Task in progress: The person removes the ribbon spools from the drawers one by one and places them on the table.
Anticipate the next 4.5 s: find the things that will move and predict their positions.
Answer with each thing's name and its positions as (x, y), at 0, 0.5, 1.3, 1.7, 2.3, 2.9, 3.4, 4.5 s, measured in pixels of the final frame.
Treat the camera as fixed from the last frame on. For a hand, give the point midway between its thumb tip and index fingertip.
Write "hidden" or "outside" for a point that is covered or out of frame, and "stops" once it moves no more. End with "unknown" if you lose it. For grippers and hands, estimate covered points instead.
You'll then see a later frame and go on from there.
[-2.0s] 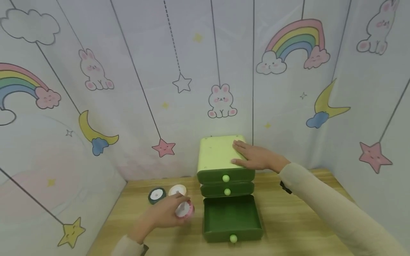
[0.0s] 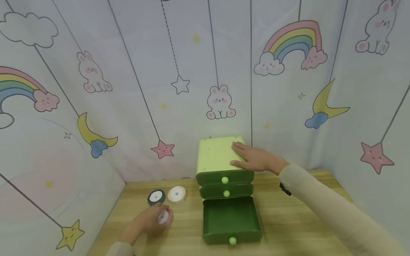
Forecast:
dark green drawer with round knob: (231, 220) (231, 220) (231, 220) (231, 220) (231, 220) (232, 220) (231, 219) (228, 207)
left hand: (165, 214) (169, 211) (198, 237) (220, 249) (233, 248) (237, 249) (236, 246) (226, 217)

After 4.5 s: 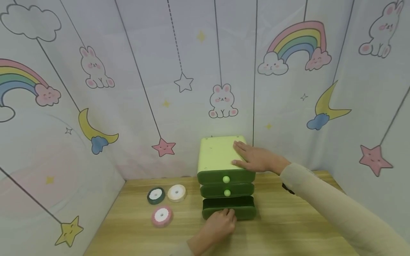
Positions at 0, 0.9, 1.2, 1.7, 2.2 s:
left hand: (226, 216) (225, 207) stops

